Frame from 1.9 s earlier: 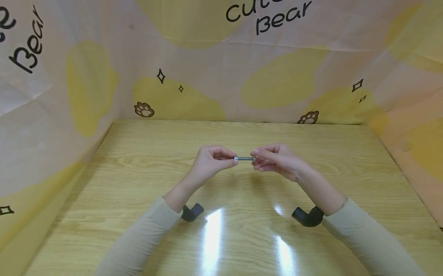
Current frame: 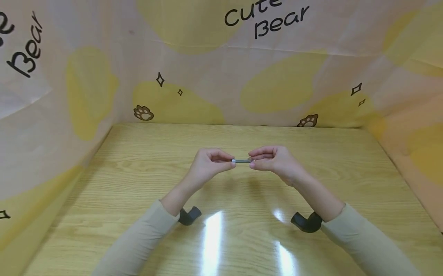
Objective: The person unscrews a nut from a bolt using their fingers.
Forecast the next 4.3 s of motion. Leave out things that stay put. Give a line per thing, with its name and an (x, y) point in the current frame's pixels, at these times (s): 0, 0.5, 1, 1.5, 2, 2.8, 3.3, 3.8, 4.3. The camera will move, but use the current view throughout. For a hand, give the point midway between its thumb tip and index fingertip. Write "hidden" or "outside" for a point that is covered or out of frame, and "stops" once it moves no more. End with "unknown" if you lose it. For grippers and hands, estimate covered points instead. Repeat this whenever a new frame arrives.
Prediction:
silver metal bolt: (242, 161) (242, 160) (241, 160) (243, 160) (239, 161) (237, 171) (237, 177) stops
small metal nut: (252, 160) (252, 160) (253, 160) (254, 160) (260, 160) (264, 171) (260, 177) (255, 178) hidden
left hand: (233, 163) (234, 161) (232, 161) (233, 162) (230, 163) (229, 173) (230, 177) (228, 181) (228, 183)
right hand: (247, 161) (249, 161) (250, 162) (250, 161) (256, 163) (261, 173) (257, 179) (252, 179) (252, 181)

